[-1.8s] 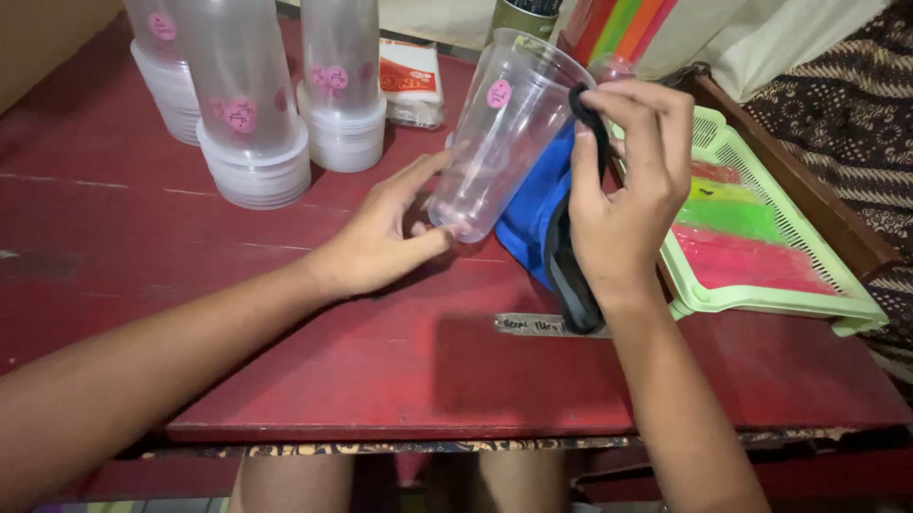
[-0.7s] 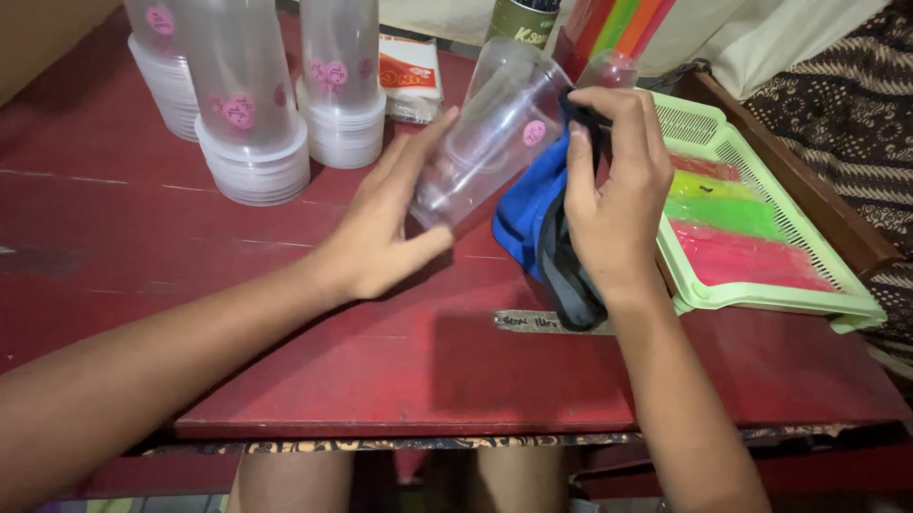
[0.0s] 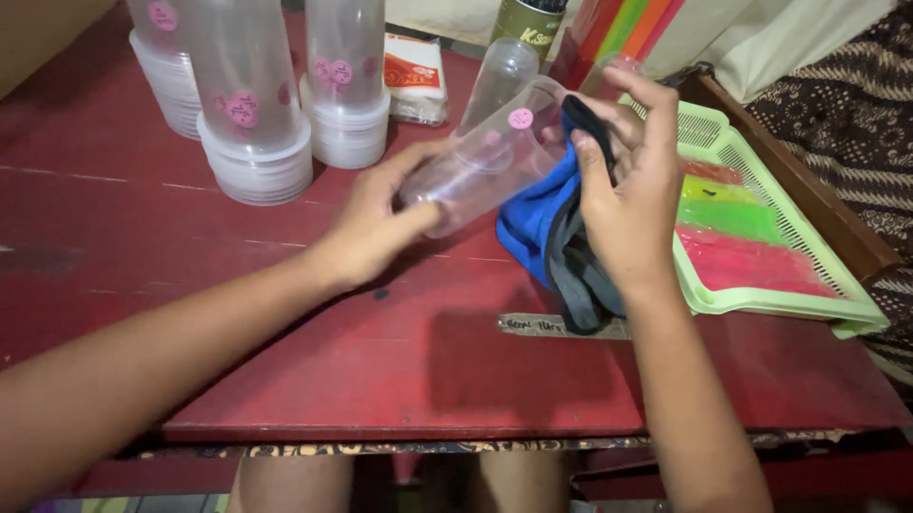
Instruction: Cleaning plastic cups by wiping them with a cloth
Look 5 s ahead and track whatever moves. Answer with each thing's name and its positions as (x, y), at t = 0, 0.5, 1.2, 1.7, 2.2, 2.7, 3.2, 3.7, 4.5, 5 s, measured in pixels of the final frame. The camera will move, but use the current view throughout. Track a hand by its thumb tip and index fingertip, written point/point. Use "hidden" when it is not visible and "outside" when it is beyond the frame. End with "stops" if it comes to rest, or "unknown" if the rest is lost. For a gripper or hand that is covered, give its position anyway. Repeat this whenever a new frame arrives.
clear plastic cup with pink sticker: (485, 158) (478, 152) (481, 138) (486, 141) (474, 145) (476, 132) (486, 132) (474, 148) (487, 149) (473, 155)
left hand: (444, 215)/(463, 147) (470, 208)/(454, 136) (462, 196)/(438, 92) (463, 191)/(456, 113) (431, 152)/(445, 134) (408, 134)/(432, 133) (456, 174)/(440, 97) (429, 152)/(425, 131) (474, 205)/(459, 112) (441, 158)/(435, 138)
right hand: (581, 131)/(608, 78) (575, 132)/(590, 83) (578, 134)/(586, 92) (585, 130)/(605, 66) (572, 136)/(598, 71) (569, 142)/(593, 73) (581, 135)/(605, 74) (571, 163)/(601, 67) (575, 141)/(609, 74) (565, 144)/(598, 76)

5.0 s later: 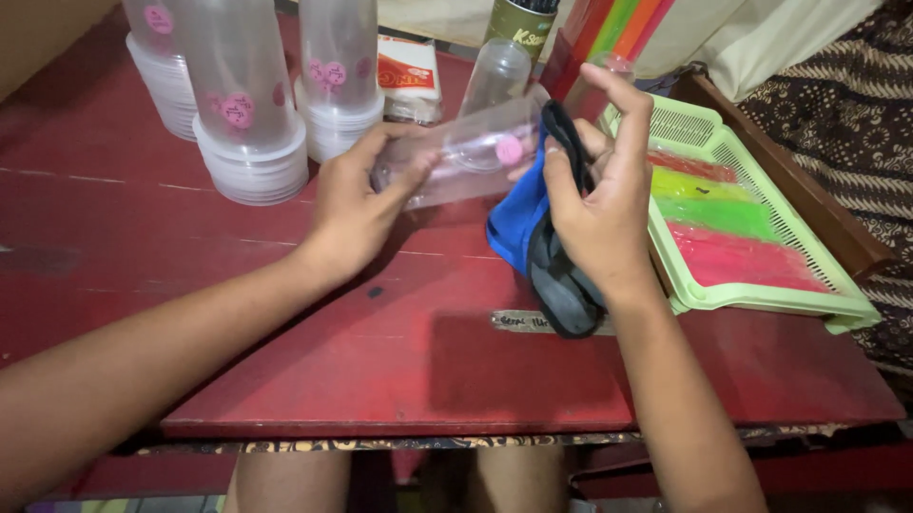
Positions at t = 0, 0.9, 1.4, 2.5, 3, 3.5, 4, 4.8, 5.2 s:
clear plastic cup with pink sticker: (464, 154) (468, 175) (462, 179) (454, 149) (477, 152) (485, 137) (481, 148) (486, 134) (489, 135)
blue and grey cloth with black trim: (544, 228) (538, 232) (538, 229) (536, 233) (533, 233) (535, 270) (527, 234) (523, 264) (530, 275)
left hand: (432, 158)/(427, 138) (438, 174)/(439, 152) (436, 173)/(446, 156) (385, 128)/(428, 158) (421, 157)/(455, 144) (412, 152)/(445, 151) (426, 162)/(457, 155) (434, 178)/(458, 148) (432, 172)/(464, 140)
right hand: (554, 142)/(584, 75) (561, 156)/(574, 77) (557, 149)/(564, 80) (544, 153)/(588, 87) (541, 138)/(547, 128) (432, 232)/(407, 211) (524, 156)/(502, 128) (456, 228)/(431, 200) (458, 239)/(430, 224)

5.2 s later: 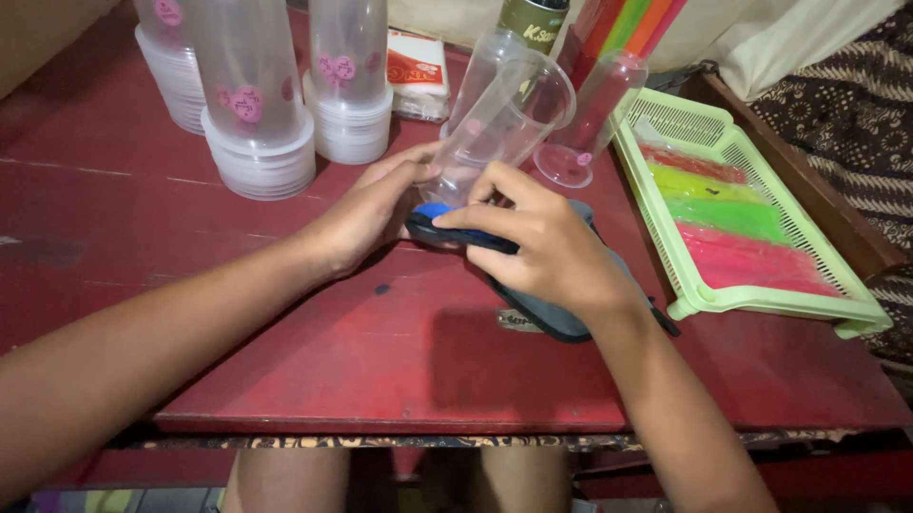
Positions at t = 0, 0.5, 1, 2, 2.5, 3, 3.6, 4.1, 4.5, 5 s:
clear plastic cup with pink sticker: (499, 131) (511, 136) (519, 144) (506, 124) (479, 115) (468, 110) (465, 111) (503, 132) (517, 166) (500, 115)
blue and grey cloth with black trim: (539, 274) (530, 241) (564, 216) (530, 257) (538, 275) (544, 272) (534, 281) (516, 254) (565, 221) (520, 237)
left hand: (442, 168)/(473, 136) (419, 168)/(468, 136) (466, 219)/(474, 130) (430, 173)/(439, 144) (439, 183)/(459, 143) (443, 169)/(452, 150) (442, 165)/(454, 152) (465, 198)/(476, 151) (470, 226)/(491, 178) (450, 184)/(468, 131)
right hand: (467, 237)/(439, 221) (520, 176)/(511, 150) (605, 138)/(601, 106) (503, 194)/(462, 184) (454, 257)/(448, 241) (449, 218)/(469, 247) (475, 226)/(465, 214) (510, 178)/(485, 172) (619, 128)/(590, 105) (497, 185)/(479, 144)

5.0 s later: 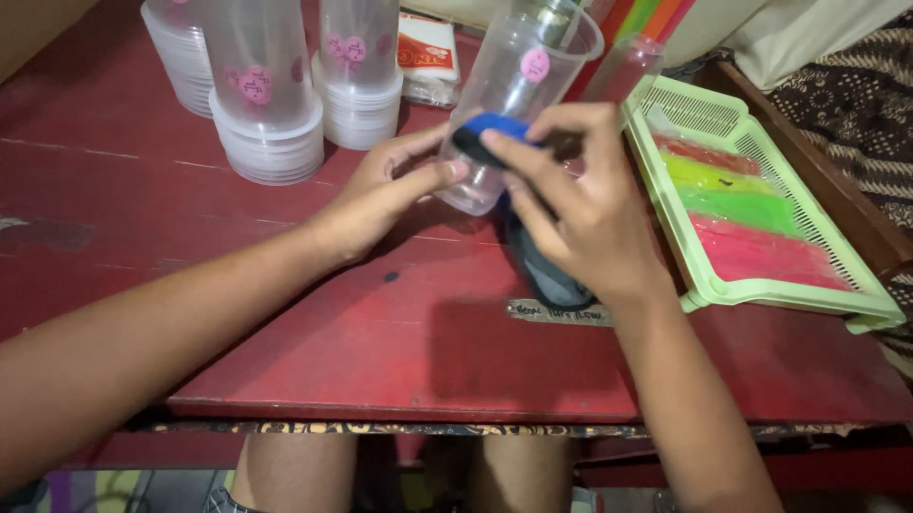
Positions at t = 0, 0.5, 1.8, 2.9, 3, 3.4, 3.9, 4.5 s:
clear plastic cup with pink sticker: (516, 100) (518, 93) (526, 122) (511, 119) (512, 120) (521, 127) (526, 121) (533, 111)
blue and grey cloth with black trim: (535, 225) (531, 242) (569, 201) (540, 227) (544, 220) (567, 197) (532, 247) (540, 257)
left hand: (464, 170)/(482, 117) (435, 134)/(474, 108) (460, 164)/(489, 116) (439, 136)/(489, 130) (442, 140)/(491, 126) (455, 150)/(495, 126) (450, 152)/(491, 133) (447, 140)/(493, 142)
right hand: (511, 172)/(496, 129) (485, 204)/(463, 174) (611, 116)/(610, 90) (541, 151)/(538, 135) (561, 139)/(557, 124) (623, 108)/(603, 79) (485, 193)/(491, 168) (467, 209)/(467, 200)

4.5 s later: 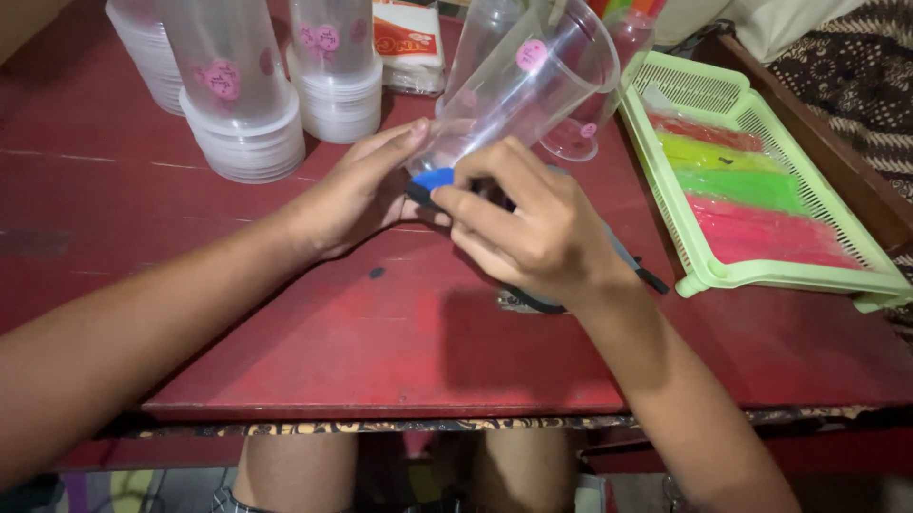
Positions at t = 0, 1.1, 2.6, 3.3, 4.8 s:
blue and grey cloth with black trim: (525, 245) (529, 216) (531, 223) (522, 225) (532, 242)
left hand: (425, 127)/(476, 127) (448, 174)/(451, 111) (474, 218)/(471, 100) (440, 183)/(463, 89) (462, 207)/(461, 96)
right hand: (447, 198)/(446, 189) (530, 132)/(517, 89) (526, 137)/(512, 103) (509, 141)/(498, 109) (448, 198)/(439, 183)

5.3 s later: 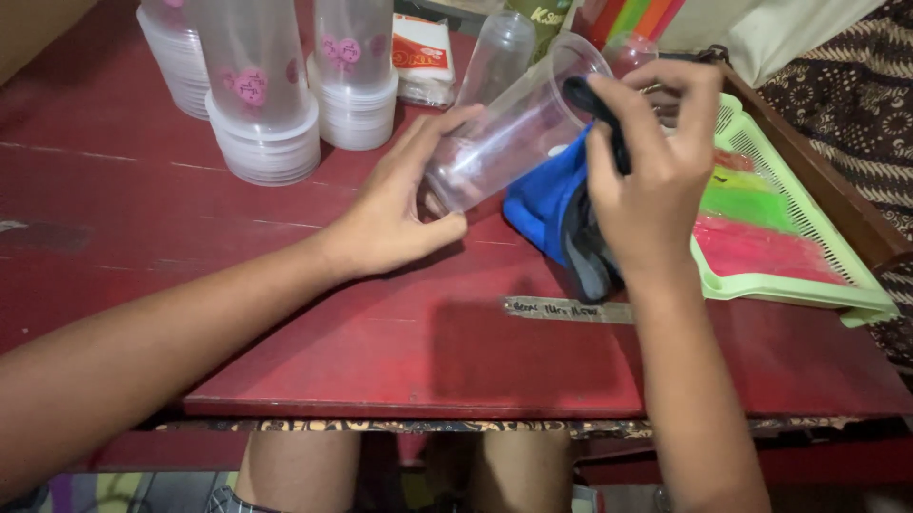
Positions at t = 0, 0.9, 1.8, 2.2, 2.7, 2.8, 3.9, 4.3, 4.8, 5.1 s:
clear plastic cup with pink sticker: (516, 125) (503, 103) (518, 134) (510, 105) (510, 94) (511, 106) (537, 96) (533, 109) (529, 108) (538, 107)
blue and grey cloth with black trim: (564, 202) (540, 237) (563, 210) (542, 236) (538, 249) (532, 229) (545, 232) (565, 202) (542, 219) (555, 237)
left hand: (449, 217)/(482, 113) (425, 135)/(468, 100) (477, 203)/(482, 113) (455, 164)/(457, 102) (458, 159)/(457, 85) (463, 167)/(459, 84) (478, 193)/(484, 92) (484, 205)/(485, 100) (482, 204)/(474, 97) (455, 216)/(483, 99)
right hand: (611, 117)/(592, 80) (476, 184)/(463, 165) (606, 120)/(589, 90) (475, 182)/(482, 154) (497, 178)/(496, 161) (525, 159)/(521, 142) (485, 189)/(484, 168) (603, 125)/(599, 98) (538, 156)/(535, 133) (472, 197)/(472, 186)

